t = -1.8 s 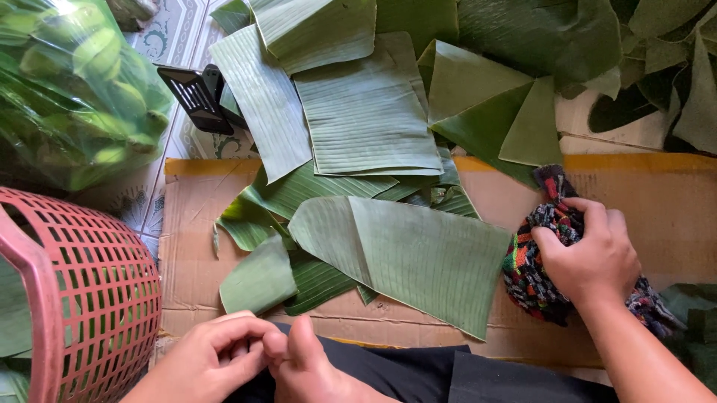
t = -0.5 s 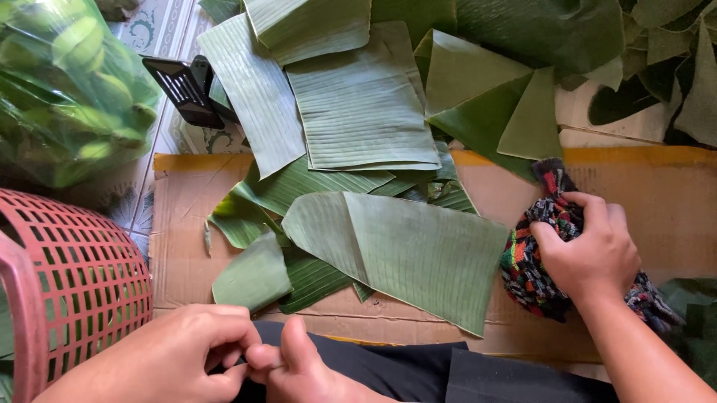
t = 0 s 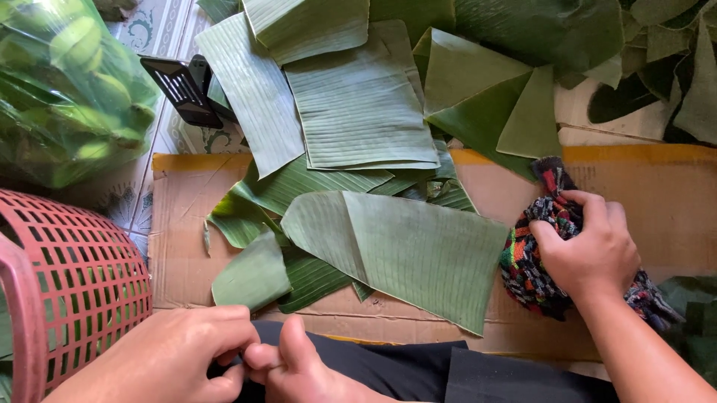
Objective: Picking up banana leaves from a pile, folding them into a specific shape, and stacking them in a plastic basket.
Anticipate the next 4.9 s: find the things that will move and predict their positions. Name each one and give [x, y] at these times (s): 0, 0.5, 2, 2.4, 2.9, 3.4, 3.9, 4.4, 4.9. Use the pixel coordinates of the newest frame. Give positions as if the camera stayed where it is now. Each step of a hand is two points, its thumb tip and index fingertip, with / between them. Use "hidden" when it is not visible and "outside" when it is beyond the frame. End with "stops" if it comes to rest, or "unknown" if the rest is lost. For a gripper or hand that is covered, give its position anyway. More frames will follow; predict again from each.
left hand: [230, 374]/[233, 365] [234, 372]/[242, 360] [261, 358]/[246, 368] [251, 352]/[254, 358] [259, 361]/[268, 362] [267, 358]/[272, 364] [262, 367]/[265, 374] [274, 355]/[278, 362] [271, 360]/[279, 357]

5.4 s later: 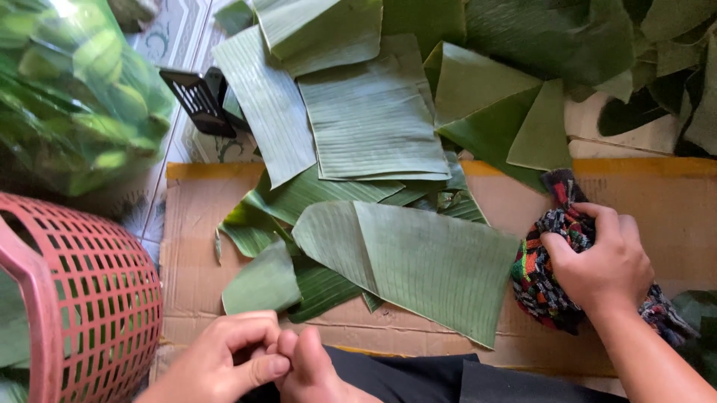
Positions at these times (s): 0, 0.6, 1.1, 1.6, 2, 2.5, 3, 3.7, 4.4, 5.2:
tapered banana leaf piece: [411, 263] [411, 263] [411, 263] [411, 263] [411, 263] [411, 263] [410, 262] [418, 258] [419, 255] [422, 243]
left hand: [284, 365]/[266, 368] [288, 358]/[303, 331] [293, 337]/[296, 348] [306, 379]/[322, 338] [317, 359]/[306, 353] [290, 273]/[299, 287] [365, 232]/[358, 230] [324, 231]/[314, 223] [354, 241]/[341, 244] [348, 230]/[341, 247]

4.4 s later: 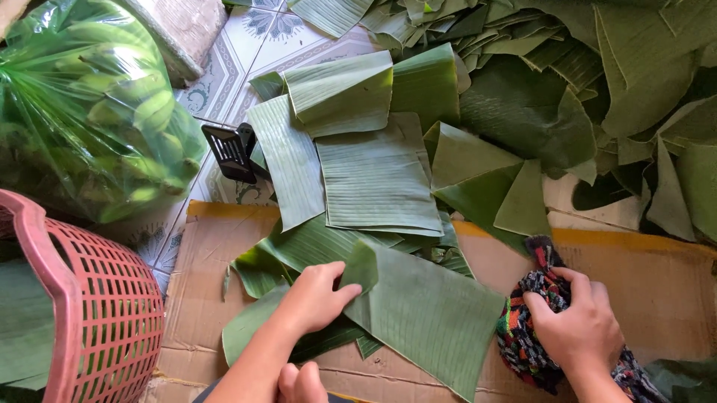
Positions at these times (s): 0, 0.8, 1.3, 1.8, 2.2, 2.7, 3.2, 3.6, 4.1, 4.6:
tapered banana leaf piece: [412, 308] [415, 298] [417, 301] [417, 300] [419, 294] [392, 295] [411, 288] [401, 302] [402, 298] [394, 281]
multicolored knitted cloth: [547, 325] [546, 324] [546, 323] [545, 321] [543, 320] [448, 259] [581, 336] [583, 339] [577, 338] [567, 331]
left hand: [354, 290]/[341, 293] [349, 280]/[340, 296] [348, 293]/[344, 298] [354, 293]/[338, 307] [364, 274]/[338, 291] [366, 283]/[340, 295] [341, 269]/[329, 277] [362, 293]/[366, 290] [351, 289]/[342, 275] [345, 284]/[339, 291]
right hand: [532, 297]/[561, 275] [532, 297]/[560, 275] [532, 296]/[559, 274] [532, 295]/[559, 272] [538, 286]/[558, 272] [414, 237]/[419, 224] [569, 334]/[589, 286] [535, 337]/[581, 287] [538, 334]/[576, 290] [539, 339]/[577, 288]

